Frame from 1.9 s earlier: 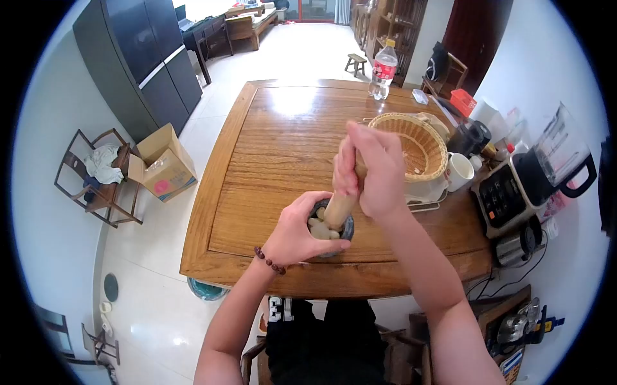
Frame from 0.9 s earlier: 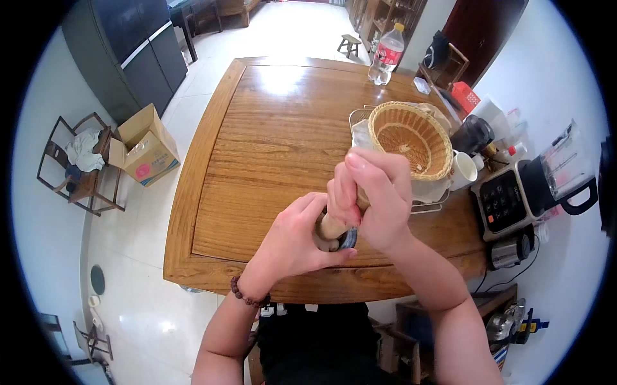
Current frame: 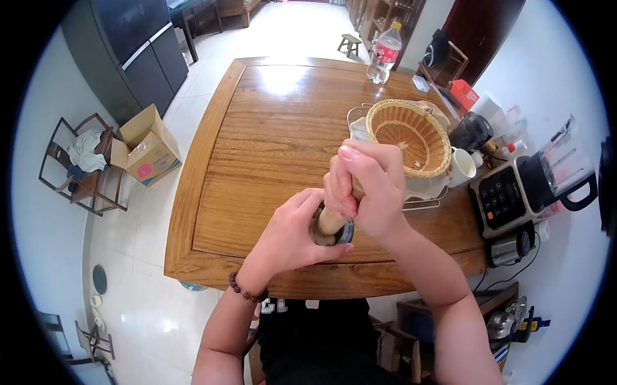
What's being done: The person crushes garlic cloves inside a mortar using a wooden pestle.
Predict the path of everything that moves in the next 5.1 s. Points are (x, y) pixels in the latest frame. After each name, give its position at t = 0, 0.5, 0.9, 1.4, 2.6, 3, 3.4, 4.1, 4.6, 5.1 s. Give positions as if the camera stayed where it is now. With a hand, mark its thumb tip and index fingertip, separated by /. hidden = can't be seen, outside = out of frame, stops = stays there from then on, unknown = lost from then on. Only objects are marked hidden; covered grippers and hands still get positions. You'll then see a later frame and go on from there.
right hand: (345, 145)/(354, 193) (369, 145)/(369, 191) (361, 152)/(364, 195) (359, 149)/(364, 193) (373, 157)/(367, 192) (355, 164)/(360, 202) (350, 152)/(357, 195) (342, 165)/(353, 204) (367, 147)/(376, 192) (372, 132)/(375, 186)

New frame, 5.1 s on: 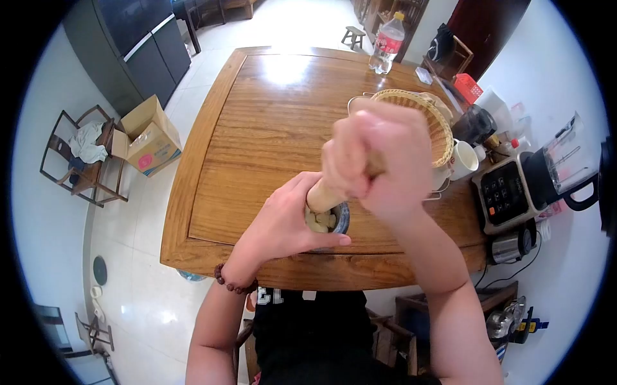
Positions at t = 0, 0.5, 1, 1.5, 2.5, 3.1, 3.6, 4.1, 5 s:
wooden pestle: (345, 180) (339, 195) (340, 192) (343, 189) (359, 184) (330, 197) (331, 196) (332, 201) (334, 202)
left hand: (345, 240)/(332, 181) (352, 236)/(340, 193) (350, 232)/(333, 190) (351, 231)/(333, 188) (352, 231)/(334, 188) (348, 231)/(332, 190) stops
right hand: (365, 110)/(369, 167) (333, 146)/(341, 184) (345, 142)/(356, 183) (369, 139)/(378, 190) (388, 133)/(392, 182) (346, 153)/(353, 187) (332, 152)/(346, 185) (327, 154)/(340, 187) (336, 158)/(348, 195)

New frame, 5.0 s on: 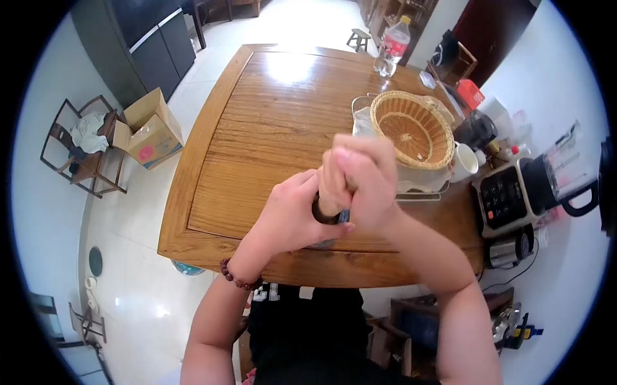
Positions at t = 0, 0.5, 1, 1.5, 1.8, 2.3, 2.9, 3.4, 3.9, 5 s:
wooden pestle: (338, 193) (351, 180) (349, 179) (336, 194) (346, 196) (341, 193) (347, 200) (372, 186) (350, 194) (341, 188)
left hand: (349, 227)/(334, 188) (351, 234)/(331, 167) (345, 237)/(328, 170) (345, 242)/(331, 180) (346, 240)/(331, 179) (346, 243)/(331, 178) (325, 243)/(320, 180) (309, 208)/(314, 169) (345, 248)/(334, 181) (347, 231)/(329, 184)
right hand: (342, 150)/(352, 187) (377, 124)/(379, 166) (369, 118)/(374, 166) (338, 144)/(348, 187) (355, 144)/(363, 191) (355, 145)/(364, 189) (357, 145)/(369, 191) (404, 127)/(399, 170) (357, 142)/(359, 182) (356, 153)/(365, 192)

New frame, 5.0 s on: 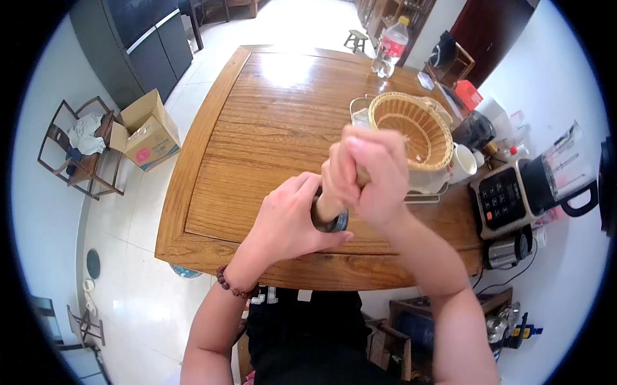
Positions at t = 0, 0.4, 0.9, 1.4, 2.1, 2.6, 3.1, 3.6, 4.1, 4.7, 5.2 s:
wooden pestle: (342, 193) (337, 195) (337, 192) (349, 187) (346, 190) (335, 194) (334, 197) (337, 189) (340, 187) (341, 186) (329, 191)
right hand: (358, 157)/(367, 196) (338, 157)/(351, 200) (336, 147)/(341, 167) (342, 151)/(349, 180) (364, 155)/(371, 187) (337, 158)/(346, 179) (317, 183)/(331, 201) (334, 158)/(347, 190) (347, 133)/(364, 171) (351, 142)/(364, 178) (322, 165)/(328, 183)

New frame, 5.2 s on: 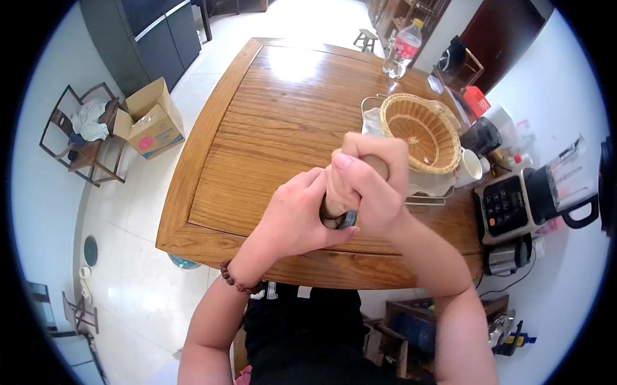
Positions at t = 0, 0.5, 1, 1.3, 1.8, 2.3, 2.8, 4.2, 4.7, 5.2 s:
wooden pestle: (350, 188) (363, 200) (355, 193) (350, 189) (348, 190) (353, 185) (345, 177) (357, 177) (372, 203) (359, 195)
peeled garlic clove: hidden hidden hidden hidden (353, 221) (364, 218) (369, 216) (343, 230) hidden hidden
left hand: (350, 229)/(336, 186) (349, 227)/(337, 186) (354, 228)/(340, 188) (353, 224)/(341, 187) (352, 234)/(340, 191) (358, 230)/(342, 189) (358, 191)/(351, 177) (366, 207)/(349, 153) (352, 244)/(339, 178) (361, 223)/(338, 190)
right hand: (345, 161)/(349, 180) (339, 158)/(349, 183) (352, 166)/(354, 189) (343, 167)/(345, 187) (336, 161)/(349, 187) (348, 145)/(358, 176) (371, 220)/(365, 204) (339, 138)/(348, 140) (397, 135)/(379, 187) (360, 140)/(365, 188)

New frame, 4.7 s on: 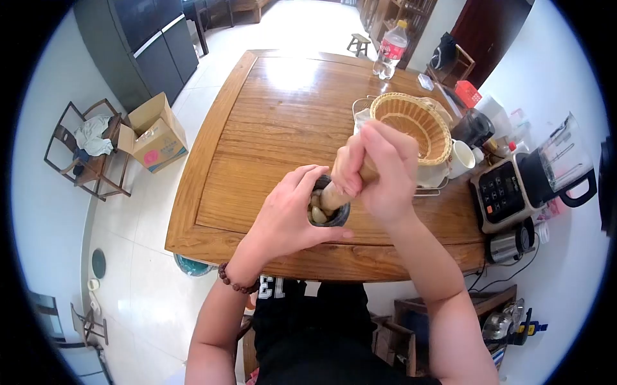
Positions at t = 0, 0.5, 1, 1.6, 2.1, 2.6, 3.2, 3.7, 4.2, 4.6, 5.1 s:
wooden pestle: (351, 183) (340, 178) (355, 171) (340, 179) (348, 176) (337, 177) (337, 179) (338, 178) (339, 160) (348, 154) (360, 160)
left hand: (345, 231)/(328, 171) (353, 211)/(329, 182) (350, 208)/(327, 177) (351, 213)/(328, 181) (349, 210)/(327, 178) (349, 210)/(329, 177) (352, 211)/(328, 180) (350, 214)/(327, 181) (345, 217)/(326, 167) (328, 224)/(309, 164) (314, 223)/(301, 169)
right hand: (367, 123)/(357, 170) (337, 131)/(345, 172) (356, 130)/(353, 171) (345, 132)/(353, 174) (336, 135)/(342, 171) (337, 139)/(346, 176) (340, 138)/(349, 174) (337, 139)/(344, 173) (337, 154)/(340, 169) (345, 175)/(344, 152) (373, 180)/(365, 160)

